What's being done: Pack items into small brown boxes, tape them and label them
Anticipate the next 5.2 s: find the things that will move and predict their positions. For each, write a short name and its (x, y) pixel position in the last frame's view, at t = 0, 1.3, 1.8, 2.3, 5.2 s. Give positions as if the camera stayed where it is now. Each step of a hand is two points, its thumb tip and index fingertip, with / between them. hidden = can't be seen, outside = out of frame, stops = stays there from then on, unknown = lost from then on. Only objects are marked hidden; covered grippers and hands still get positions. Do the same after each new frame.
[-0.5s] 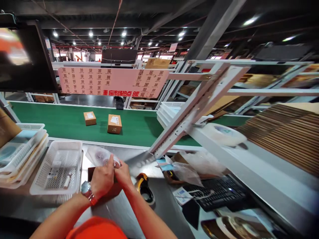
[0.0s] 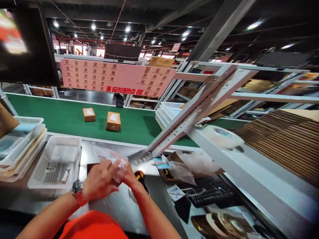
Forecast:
bubble-wrapped white packets: (117, 166) (108, 182) (108, 182) (101, 182) hidden
small brown cardboard box: (97, 177) (107, 178) (108, 179) (104, 177) (105, 181)
left hand: (116, 186)/(118, 158) (103, 183)/(105, 183) (106, 176)/(104, 171) (67, 175)/(65, 175) (95, 168)/(94, 164)
right hand: (111, 165)/(109, 158) (122, 170)/(119, 162) (121, 170)/(117, 167) (110, 170)/(113, 168) (129, 174)/(129, 176)

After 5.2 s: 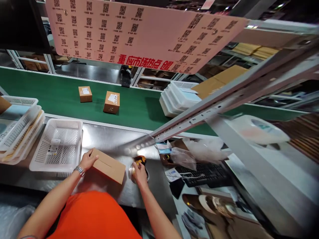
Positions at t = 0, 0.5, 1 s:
small brown cardboard box: (108, 167) (111, 179) (106, 178)
yellow tape dispenser: (139, 169) (139, 163) (117, 173)
left hand: (98, 155)/(95, 149) (104, 165)/(104, 159) (103, 162)/(105, 159)
right hand: (132, 161)/(132, 160) (136, 166)/(141, 159) (127, 172)/(122, 170)

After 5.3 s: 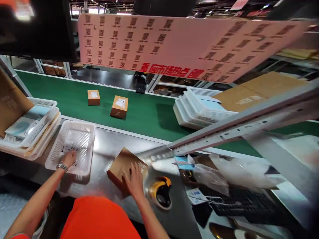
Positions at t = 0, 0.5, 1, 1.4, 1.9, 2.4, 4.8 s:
white shipping label: (67, 147) (82, 154) (108, 167) (127, 180) (149, 204) (141, 203) (130, 167)
right hand: (124, 172)/(131, 164) (131, 187)/(124, 176) (112, 173)/(110, 164) (128, 181)/(125, 179) (142, 208)/(135, 198) (163, 230)/(147, 216) unknown

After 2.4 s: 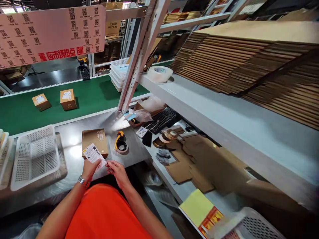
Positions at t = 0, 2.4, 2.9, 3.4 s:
white shipping label: (94, 157) (92, 141) (93, 140) (92, 143)
left hand: (100, 159)/(98, 158) (97, 151)/(95, 148) (99, 141)/(96, 137) (110, 164)/(106, 151)

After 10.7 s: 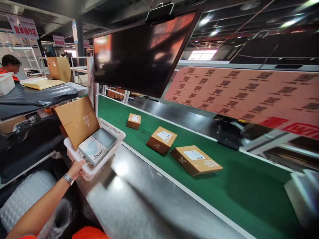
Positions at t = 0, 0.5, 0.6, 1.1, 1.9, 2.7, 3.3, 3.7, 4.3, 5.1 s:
brown fold-up carton: hidden hidden (82, 118) (163, 184) outside outside outside outside outside outside

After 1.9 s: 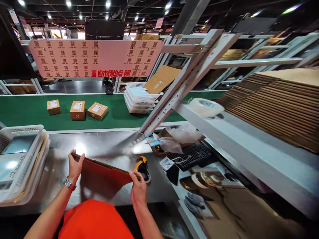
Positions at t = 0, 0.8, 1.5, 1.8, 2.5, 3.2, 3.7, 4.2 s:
yellow tape dispenser: (142, 169) (142, 169) (142, 169) (142, 169) (142, 169) (141, 172) (121, 159) (109, 168)
brown fold-up carton: (104, 175) (99, 167) (101, 171) (101, 174) (101, 179) (104, 174) (102, 175) (101, 176)
left hand: (83, 153)/(75, 150) (83, 159)/(82, 152) (94, 177)/(86, 163) (88, 165)/(75, 158) (90, 172)/(88, 171) (92, 162)/(92, 163) unknown
right hand: (131, 170)/(132, 172) (118, 164)/(117, 153) (109, 161)/(109, 158) (115, 168)/(115, 158) (114, 166)/(114, 164) (131, 174)/(144, 171) (128, 155)/(127, 154) (118, 164)/(116, 164)

